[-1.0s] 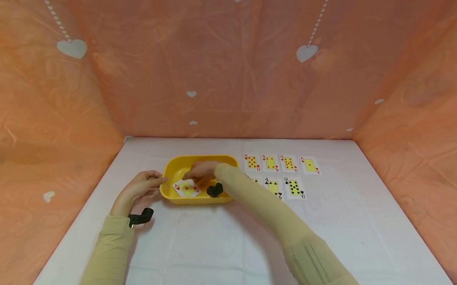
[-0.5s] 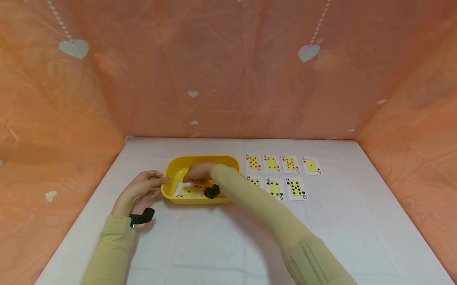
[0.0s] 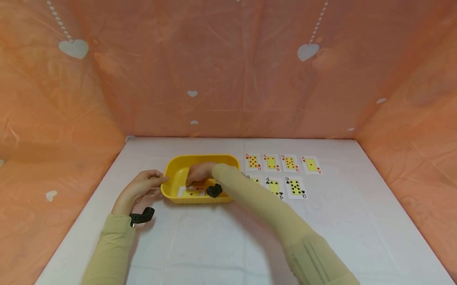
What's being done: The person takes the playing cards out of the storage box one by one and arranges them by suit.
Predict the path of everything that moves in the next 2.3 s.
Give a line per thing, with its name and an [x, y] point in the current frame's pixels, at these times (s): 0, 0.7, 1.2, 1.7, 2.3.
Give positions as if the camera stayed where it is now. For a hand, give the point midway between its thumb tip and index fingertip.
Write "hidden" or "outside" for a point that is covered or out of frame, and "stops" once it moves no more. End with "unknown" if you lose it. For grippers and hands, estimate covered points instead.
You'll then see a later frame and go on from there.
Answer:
ace of hearts playing card: [192, 192] [193, 194] [194, 195] [198, 197] [203, 192]
right hand: [188, 186] [185, 195] [185, 196] [188, 197] [193, 191]

